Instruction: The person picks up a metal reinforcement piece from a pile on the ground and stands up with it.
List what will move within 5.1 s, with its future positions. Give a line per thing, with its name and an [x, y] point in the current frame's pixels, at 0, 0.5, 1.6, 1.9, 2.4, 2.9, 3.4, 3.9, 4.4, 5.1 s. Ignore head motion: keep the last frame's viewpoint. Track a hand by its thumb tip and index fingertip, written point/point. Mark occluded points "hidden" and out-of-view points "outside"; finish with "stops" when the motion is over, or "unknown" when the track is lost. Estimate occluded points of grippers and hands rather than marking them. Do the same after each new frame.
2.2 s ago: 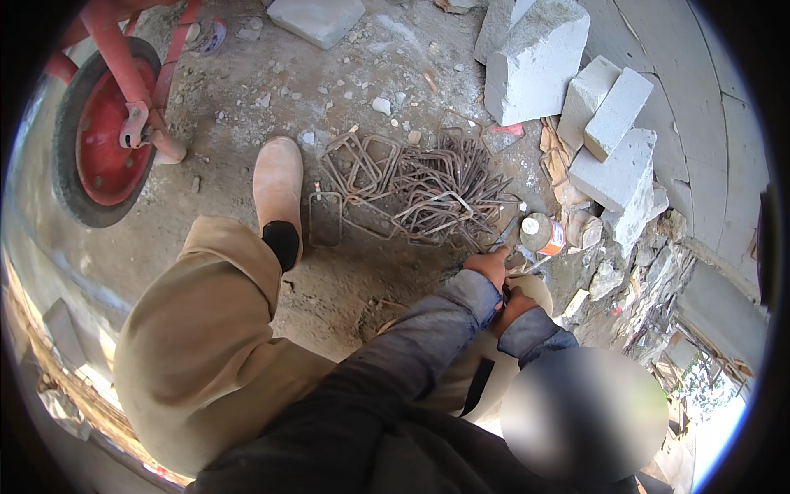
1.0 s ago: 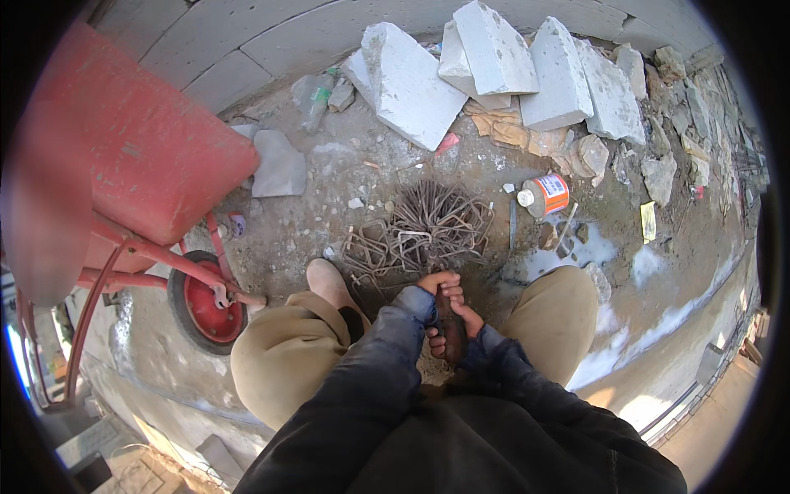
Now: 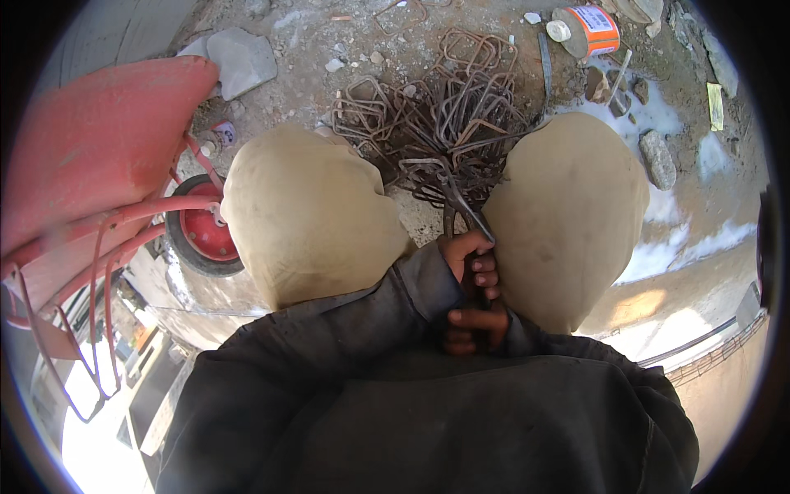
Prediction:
long-handled steel pincers: [468, 237] [442, 255] [528, 170] [565, 193] [481, 301] [483, 298] [485, 294] [495, 300] [491, 298] [488, 303]
bundle of rusty rebar stirrups: [462, 138] [438, 144] [446, 109] stops
left hand: [488, 239]/[475, 256] [455, 249]/[447, 261] [530, 238]/[530, 219] [538, 306]/[534, 253] [457, 371]/[488, 333] [457, 371]/[488, 332] [463, 374]/[493, 331] [472, 375]/[496, 329] [465, 378]/[495, 331] [460, 379]/[485, 343]
right hand: [452, 313]/[459, 322] [431, 306]/[429, 311] [604, 150]/[601, 140] [537, 126]/[515, 102] [502, 144]/[510, 147] [510, 137]/[513, 132] [486, 152]/[493, 140] [489, 147]/[484, 133] [505, 157]/[510, 145] [470, 165]/[473, 163]

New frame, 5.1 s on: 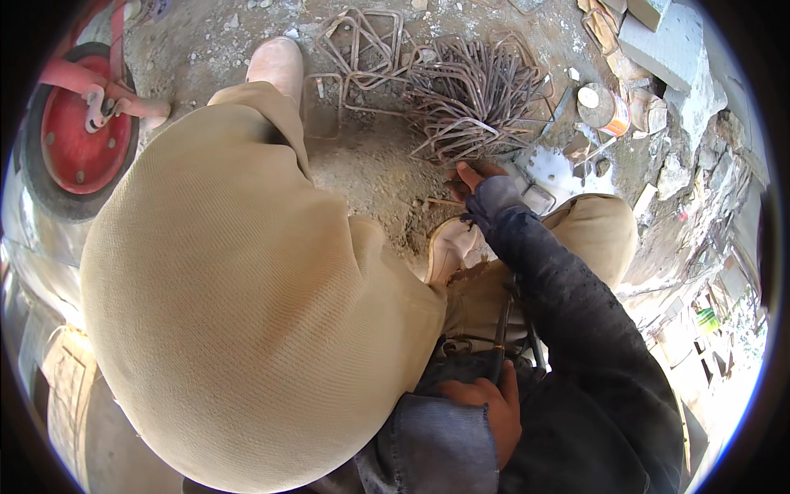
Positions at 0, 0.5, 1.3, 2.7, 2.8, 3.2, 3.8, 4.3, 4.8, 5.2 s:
long-handled steel pincers: [512, 333] [518, 330] [560, 289] [511, 159] [507, 156] [514, 154] [524, 164] [535, 163] [521, 190] [516, 210]
left hand: [485, 416]/[500, 374] [492, 418]/[506, 379] [527, 375]/[571, 312] [468, 183]/[457, 195] [471, 183]/[459, 192] [475, 187]/[463, 197] [468, 179]/[461, 187] [470, 177]/[462, 191] [516, 169]/[513, 181] [505, 156]/[506, 176]
right hand: [459, 165]/[456, 163] [489, 177]/[487, 174] [551, 296]/[560, 270] [531, 171]/[528, 167] [537, 169]/[533, 165] [544, 163]/[541, 159] [544, 183]/[541, 159] [571, 173]/[572, 168] [541, 231]/[548, 213] [520, 255]/[530, 233]

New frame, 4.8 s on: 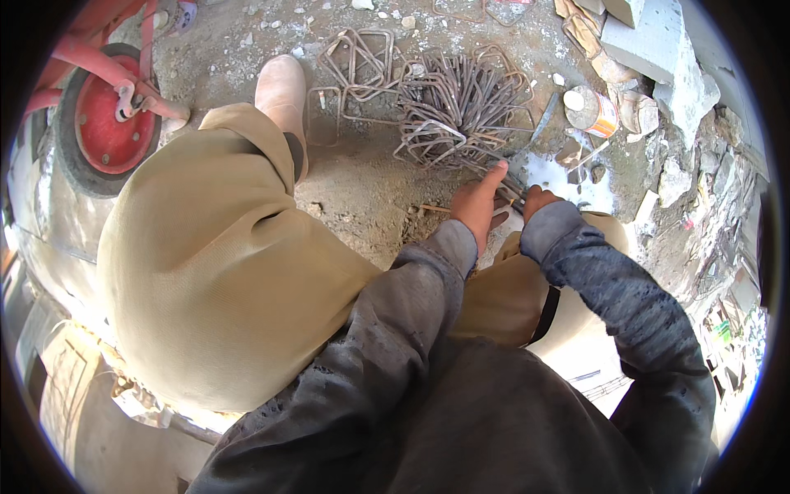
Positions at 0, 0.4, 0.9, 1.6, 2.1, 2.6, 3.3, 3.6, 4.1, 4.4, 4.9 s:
long-handled steel pincers: [507, 189] [502, 206] [484, 220] [470, 226] [508, 208] [486, 176] [531, 134] [485, 136] [484, 142] [486, 138] [482, 128]
bundle of rusty rebar stirrups: [457, 107] [457, 107] [457, 107] [457, 107] [446, 98] [427, 82] stops
left hand: [498, 166]/[499, 181] [488, 156]/[491, 174] [485, 170]/[478, 186] [491, 179]/[473, 187] [525, 143]/[514, 150] [502, 100]/[502, 107] [465, 96]/[468, 103] [454, 120]/[469, 120] [453, 136]/[465, 142] [460, 129]/[475, 141] [457, 122]/[471, 134]
right hand: [530, 229]/[536, 212] [508, 251]/[519, 231] [475, 250]/[480, 258] [460, 247]/[460, 258] [497, 253]/[498, 253] [480, 213]/[474, 216] [532, 200]/[525, 147] [539, 182]/[508, 140] [545, 161]/[501, 124] [525, 157]/[508, 131] [528, 148]/[505, 125]

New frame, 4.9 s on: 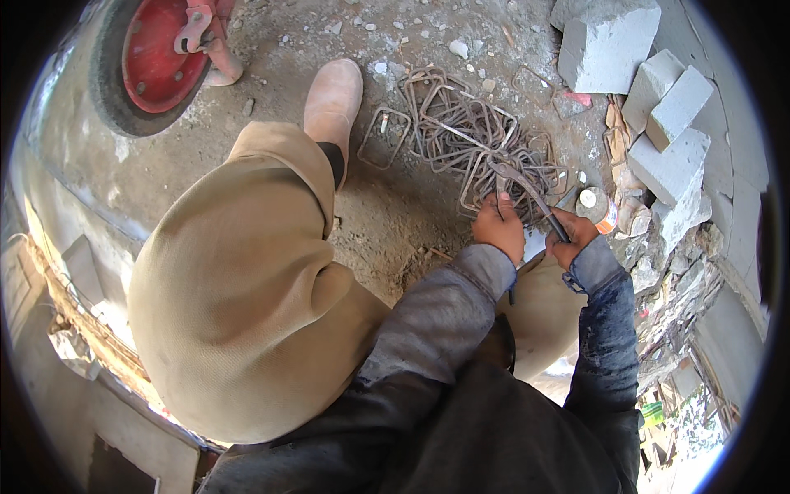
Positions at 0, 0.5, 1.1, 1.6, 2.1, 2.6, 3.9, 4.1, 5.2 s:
long-handled steel pincers: [522, 210] [522, 220] [520, 219] [524, 211] [523, 210] [525, 210] [519, 225] [537, 225] [503, 199]
left hand: [501, 195]/[506, 208] [505, 203]/[512, 213] [505, 206]/[510, 218] [502, 193]/[518, 208] [500, 189]/[514, 206] [502, 186]/[514, 203] [534, 202]/[536, 206] [548, 212]/[543, 220] [523, 206]/[516, 218]
right hand: [555, 242]/[543, 216] [551, 261]/[533, 219] [547, 259]/[536, 223] [554, 257]/[533, 216] [549, 254]/[531, 214] [554, 253]/[533, 214] [528, 270]/[528, 267] [519, 282]/[519, 280] [455, 266]/[457, 250]

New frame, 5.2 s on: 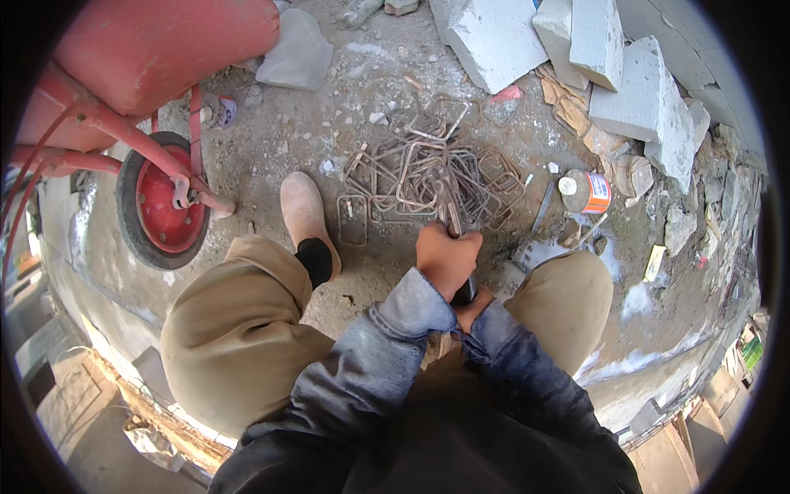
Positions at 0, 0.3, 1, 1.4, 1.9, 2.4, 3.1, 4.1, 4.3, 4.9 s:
long-handled steel pincers: [454, 235] [450, 237] [486, 180] [467, 193] [457, 192] [455, 195] [579, 167] [516, 149] stops
left hand: [471, 233]/[470, 247] [466, 239]/[461, 250] [472, 194]/[454, 158] [455, 194]/[440, 164] [450, 193]/[436, 165] [441, 185]/[440, 188] [542, 168]/[549, 179] [423, 188]/[403, 167] [382, 199]/[383, 204] [414, 207]/[442, 207]
right hand: [430, 308]/[437, 293] [434, 298]/[435, 289] [532, 229]/[532, 192] [495, 214]/[495, 186] [480, 208]/[479, 186] [456, 209]/[438, 215] [556, 223]/[550, 210] [474, 145]/[483, 125] [428, 125]/[437, 105] [447, 121]/[475, 101]

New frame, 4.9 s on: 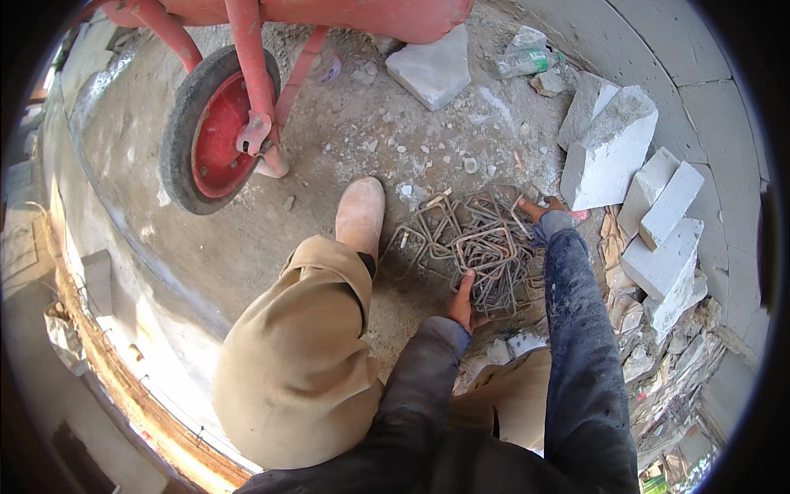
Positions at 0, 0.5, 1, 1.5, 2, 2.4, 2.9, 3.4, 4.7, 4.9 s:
bundle of rusty rebar stirrups: [491, 251] [483, 258] [512, 228] [503, 219] [510, 212] [514, 215] [508, 218] [511, 218] [524, 224] [520, 223]
single bent rebar stirrup: hidden hidden hidden hidden hidden hidden [533, 236] [560, 225] [564, 268] [563, 263]
left hand: [465, 271]/[477, 276] [450, 266]/[472, 268] [444, 209]/[477, 213] [494, 207]/[482, 192] [503, 217]/[495, 207] [505, 221]/[497, 202] [499, 223]/[487, 178] [496, 222]/[487, 178] [505, 227]/[504, 191] [500, 226]/[499, 187]
right hand: [516, 205]/[542, 196] [511, 228]/[519, 231] [546, 251]/[559, 218] [518, 242]/[533, 219] [517, 246]/[538, 220] [534, 240]/[551, 219] [554, 232]/[548, 223] [571, 240]/[567, 226] [587, 251]/[582, 244] [584, 245]/[575, 238]

